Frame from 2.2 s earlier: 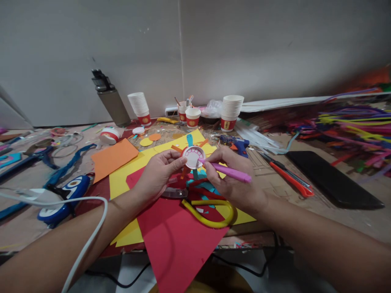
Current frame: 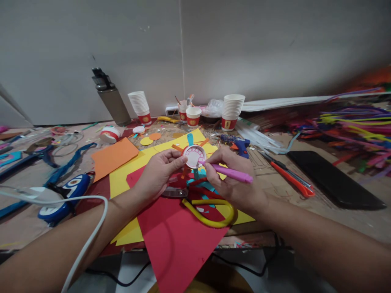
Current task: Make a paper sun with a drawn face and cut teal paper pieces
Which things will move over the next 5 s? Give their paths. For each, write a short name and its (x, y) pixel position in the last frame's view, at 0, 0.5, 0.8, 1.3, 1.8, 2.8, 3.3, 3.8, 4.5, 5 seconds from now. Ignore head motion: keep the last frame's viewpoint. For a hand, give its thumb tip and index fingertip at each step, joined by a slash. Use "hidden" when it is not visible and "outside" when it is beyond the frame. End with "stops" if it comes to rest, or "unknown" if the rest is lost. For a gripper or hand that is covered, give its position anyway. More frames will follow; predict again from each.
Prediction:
pink marker: (227, 172) (227, 172) (225, 172) (224, 173) (224, 176) (225, 175) (226, 175) (224, 176) (221, 179) (223, 176)
right hand: (207, 163)/(209, 167) (207, 165)/(209, 167) (206, 166)/(207, 168) (206, 167)/(206, 168) (205, 170)/(205, 172) (205, 168)/(206, 171) (206, 167)/(207, 170) (204, 168)/(205, 170) (202, 171)/(202, 173) (204, 169)/(205, 172)

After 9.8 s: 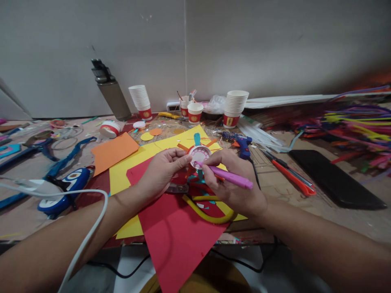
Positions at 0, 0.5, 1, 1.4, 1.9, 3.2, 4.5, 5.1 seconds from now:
paper cup sun with orange and teal rays: (200, 157) (200, 158) (201, 159) (201, 160) (202, 160) (201, 160) (190, 143) (198, 150)
pink marker: (225, 175) (226, 174) (226, 174) (226, 174) (224, 176) (226, 175) (238, 144) (226, 150)
left hand: (196, 156)/(188, 160) (196, 156)/(189, 160) (197, 157)/(190, 162) (196, 158)/(190, 162) (198, 159)/(191, 162) (197, 158)/(190, 162) (181, 144)/(180, 146) (191, 152)/(192, 155)
right hand: (205, 166)/(207, 169) (206, 166)/(207, 169) (206, 165)/(207, 167) (206, 165)/(208, 168) (204, 166)/(206, 169) (206, 166)/(208, 168) (223, 136)/(220, 132) (205, 150)/(206, 141)

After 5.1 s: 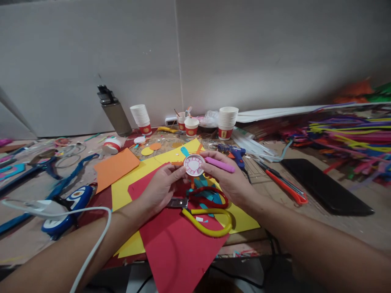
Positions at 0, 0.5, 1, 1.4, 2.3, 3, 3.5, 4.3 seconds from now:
pink marker: (219, 164) (219, 166) (231, 175) (217, 188) stops
left hand: (188, 168)/(189, 170) (186, 166)/(186, 169) (181, 162)/(180, 167) (185, 166)/(184, 170) (189, 168)/(185, 171) (192, 169)/(186, 170) (193, 170)/(188, 172) (193, 171)/(189, 173)
right hand: (200, 166)/(201, 156) (200, 167)/(201, 157) (214, 166)/(211, 159) (200, 182)/(199, 174) (199, 182)/(199, 175) (199, 183)/(200, 178) (199, 184)/(200, 181) (202, 183)/(202, 181)

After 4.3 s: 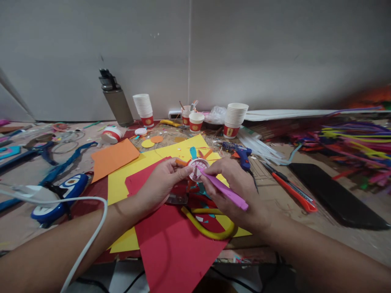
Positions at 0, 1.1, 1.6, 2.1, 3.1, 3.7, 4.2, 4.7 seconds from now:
paper cup sun with orange and teal rays: (199, 169) (197, 167) (197, 167) (196, 166) (192, 163) (199, 163) (199, 162) (196, 161)
pink marker: (222, 188) (226, 187) (222, 191) (227, 188) (225, 166) (232, 167) (232, 168) (229, 167)
left hand: (197, 167)/(192, 169) (193, 165)/(189, 166) (195, 165)/(188, 166) (194, 163)/(189, 165) (185, 157)/(184, 160) (192, 164)/(190, 163) (192, 164)/(189, 161) (189, 160)/(187, 159)
right hand: (206, 180)/(207, 179) (208, 178)/(210, 177) (203, 183)/(206, 181) (208, 177)/(211, 179) (206, 162)/(206, 159) (208, 161)/(207, 166) (208, 161)/(209, 166) (205, 161)/(205, 164)

